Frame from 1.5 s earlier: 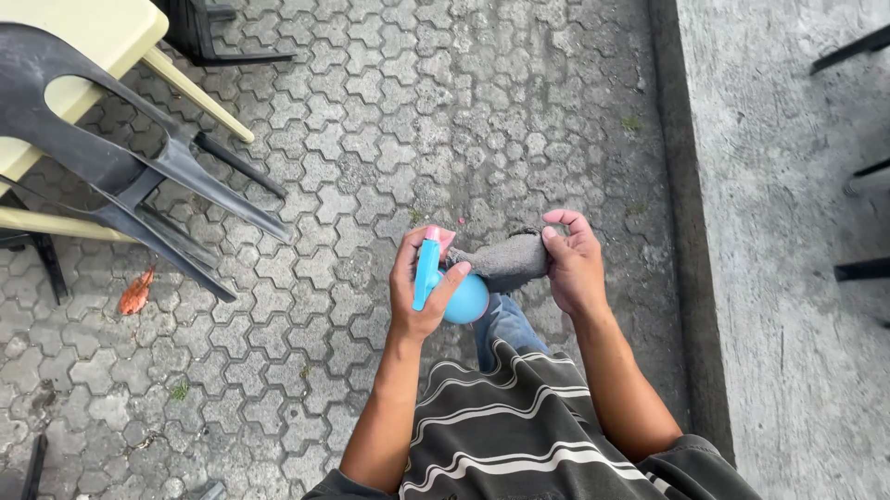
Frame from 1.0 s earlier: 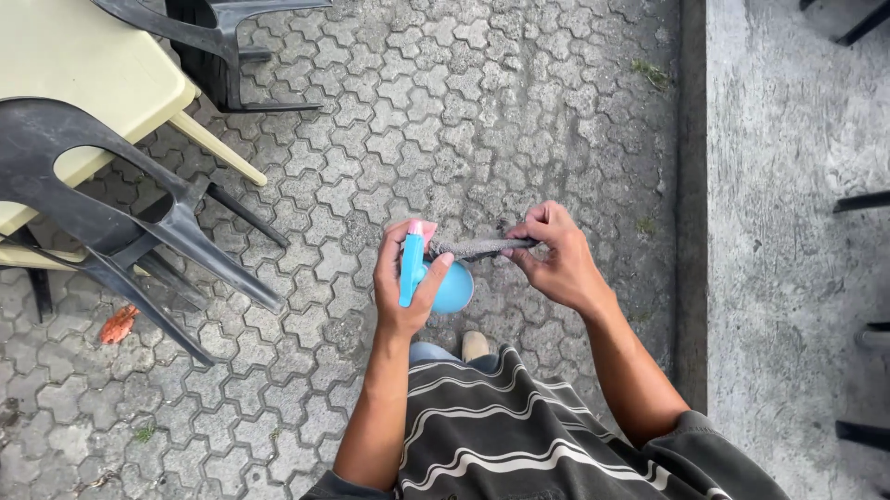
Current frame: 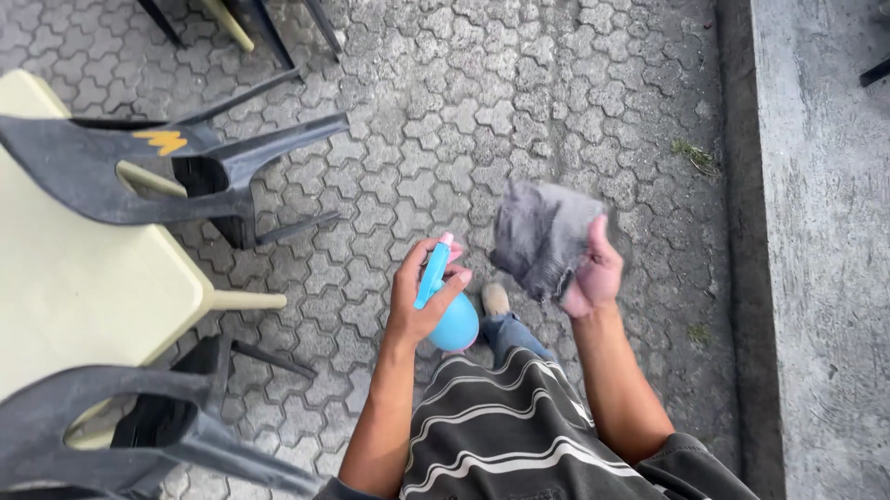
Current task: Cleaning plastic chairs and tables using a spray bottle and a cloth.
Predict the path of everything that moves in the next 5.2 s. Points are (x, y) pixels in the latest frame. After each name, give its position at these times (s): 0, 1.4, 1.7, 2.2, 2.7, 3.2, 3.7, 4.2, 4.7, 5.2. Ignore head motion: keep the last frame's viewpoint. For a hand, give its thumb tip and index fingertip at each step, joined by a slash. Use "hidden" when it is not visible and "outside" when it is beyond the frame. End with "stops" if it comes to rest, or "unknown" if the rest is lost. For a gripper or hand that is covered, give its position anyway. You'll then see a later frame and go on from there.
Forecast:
blue spray bottle with pink trigger: (448, 308) outside outside outside outside outside outside outside outside outside
gray cleaning cloth: (542, 239) outside outside outside outside outside outside outside outside outside
left hand: (466, 277)/(451, 240) outside outside outside outside outside outside outside outside outside
right hand: (604, 220)/(556, 201) outside outside outside outside outside outside outside outside outside

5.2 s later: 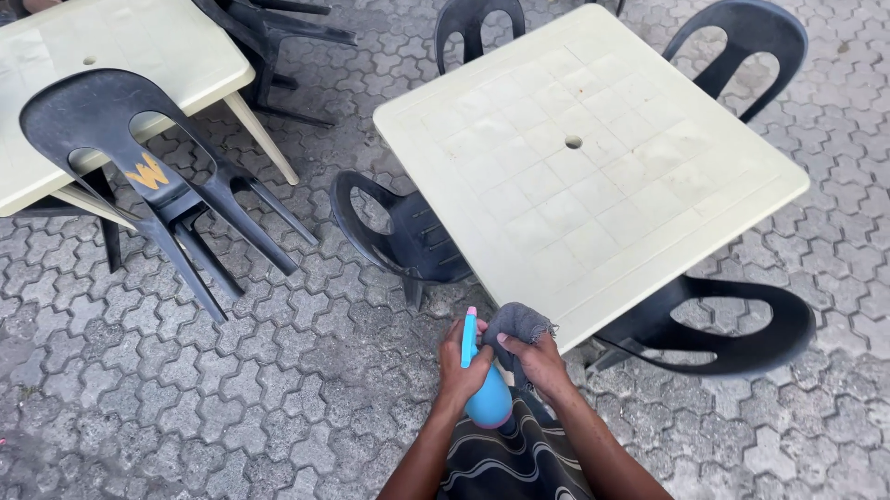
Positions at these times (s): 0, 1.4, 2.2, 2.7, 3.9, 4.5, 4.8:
blue spray bottle with pink trigger: (484, 382) (793, 416) outside outside outside outside outside
gray cleaning cloth: (519, 332) (885, 450) outside outside outside outside outside
left hand: (484, 346)/(481, 328) (789, 377)/(789, 361) outside/(889, 239) outside outside outside outside
right hand: (502, 337)/(498, 324) (878, 446)/(854, 439) outside outside outside outside outside

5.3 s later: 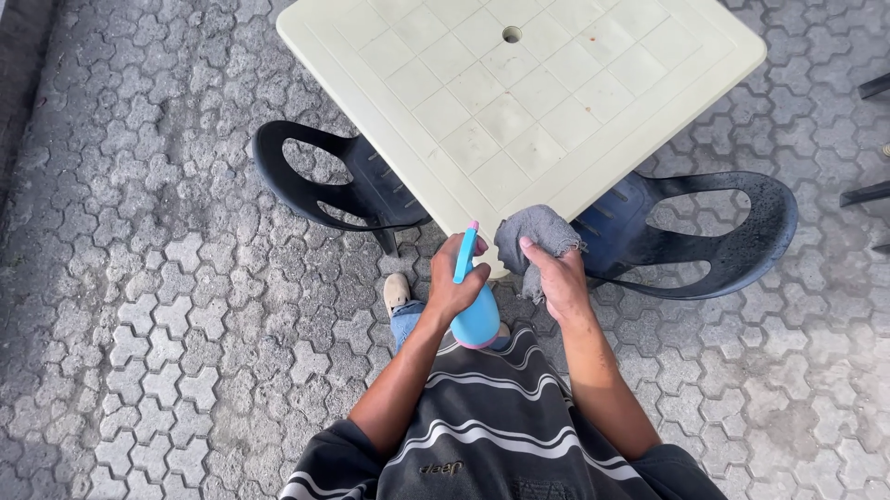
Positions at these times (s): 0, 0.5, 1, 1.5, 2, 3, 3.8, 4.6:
blue spray bottle with pink trigger: (473, 303) (472, 303) (458, 316) (451, 298) (474, 309) (481, 298) (427, 209) (432, 192)
gray cleaning cloth: (537, 240) (534, 248) (513, 251) (506, 244) (528, 246) (540, 236) (506, 137) (497, 180)
left hand: (483, 268)/(482, 248) (482, 268)/(478, 250) (464, 274)/(460, 260) (447, 262)/(440, 248) (480, 270)/(477, 263) (488, 265)/(484, 250) (436, 195)/(440, 181) (442, 175)/(442, 167)
right hand: (524, 241)/(522, 220) (524, 250)/(522, 227) (504, 250)/(498, 231) (496, 246)/(492, 224) (516, 248)/(513, 229) (530, 239)/(525, 224) (474, 153)/(494, 133) (486, 205)/(474, 179)

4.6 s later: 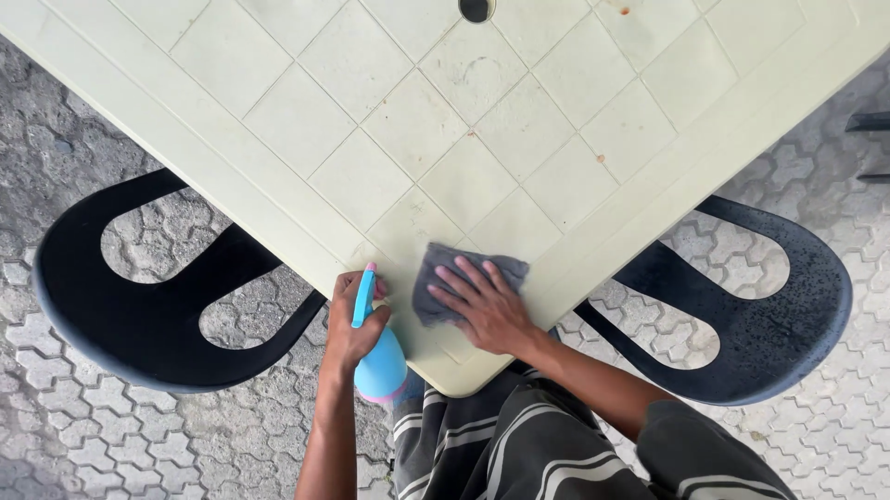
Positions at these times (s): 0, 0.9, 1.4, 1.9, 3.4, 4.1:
blue spray bottle with pink trigger: (375, 350) (550, 254) (541, 242) (547, 243) (552, 242) (558, 231)
gray cleaning cloth: (466, 283) (606, 236) (610, 218) (627, 189) (628, 164) (642, 153)
left hand: (385, 312)/(383, 289) (537, 215)/(543, 195) (517, 216)/(531, 198) (523, 213)/(529, 204) (528, 216)/(532, 211) (532, 211)/(543, 189)
right hand: (453, 325)/(432, 288) (586, 271)/(594, 230) (599, 252)/(590, 213) (634, 221)/(628, 176) (618, 169)/(602, 151) (637, 174)/(629, 142)

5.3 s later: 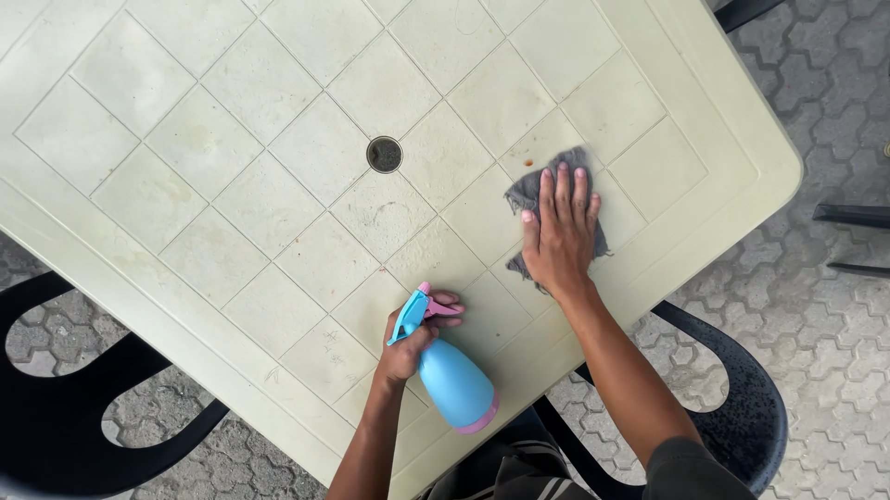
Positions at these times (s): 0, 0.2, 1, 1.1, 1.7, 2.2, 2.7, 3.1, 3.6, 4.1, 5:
blue spray bottle with pink trigger: (446, 369) (444, 369) (373, 410) (370, 414) (478, 313) (489, 313) stops
gray cleaning cloth: (553, 208) (500, 222) (394, 235) (377, 281) (541, 234) (549, 209) (557, 172) (547, 196) (548, 199) (555, 186) (536, 183)
left hand: (424, 338)/(449, 304) (425, 333)/(447, 296) (345, 381)/(364, 347) (341, 382)/(361, 345) (468, 273)/(492, 249) (464, 280)/(493, 249) (464, 283)/(493, 249) (460, 281)/(487, 249) (462, 281)/(490, 249) (464, 279)/(491, 248) (462, 278)/(486, 242)
right hand: (528, 215)/(546, 172) (477, 234)/(475, 195) (375, 250)/(378, 207) (364, 309)/(339, 272) (528, 237)/(525, 202) (532, 219)/(527, 185) (558, 151)/(562, 133) (537, 151)/(553, 150) (527, 168)/(539, 158) (549, 138)/(560, 141) (535, 174)/(525, 164)

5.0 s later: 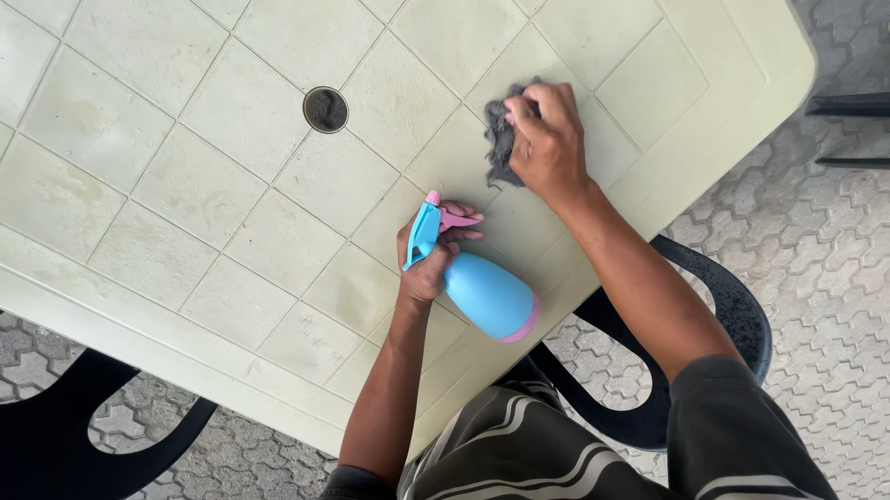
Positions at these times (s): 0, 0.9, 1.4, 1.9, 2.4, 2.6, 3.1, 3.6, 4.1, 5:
blue spray bottle with pink trigger: (478, 283) (477, 297) (389, 383) (278, 485) outside outside (209, 408) (253, 366) (262, 354) (263, 353)
gray cleaning cloth: (515, 136) (603, 122) (528, 190) (338, 306) (299, 407) (360, 343) (271, 281) (292, 220) (293, 209) (285, 249)
left hand: (441, 254)/(464, 211) (451, 259)/(473, 222) (361, 357)/(375, 313) (251, 461)/(239, 413) (190, 486)/(195, 447) (191, 473)/(199, 437) (185, 374)/(193, 336) (218, 324)/(228, 296) (224, 315)/(232, 284) (231, 307)/(233, 286)
right hand: (512, 124)/(499, 115) (577, 106)/(602, 77) (498, 183)/(532, 139) (325, 325)/(311, 282) (293, 420)/(269, 395) (341, 340)/(362, 302) (260, 294)/(227, 266) (269, 229)/(251, 193) (279, 211)/(258, 194) (245, 223)/(241, 220)

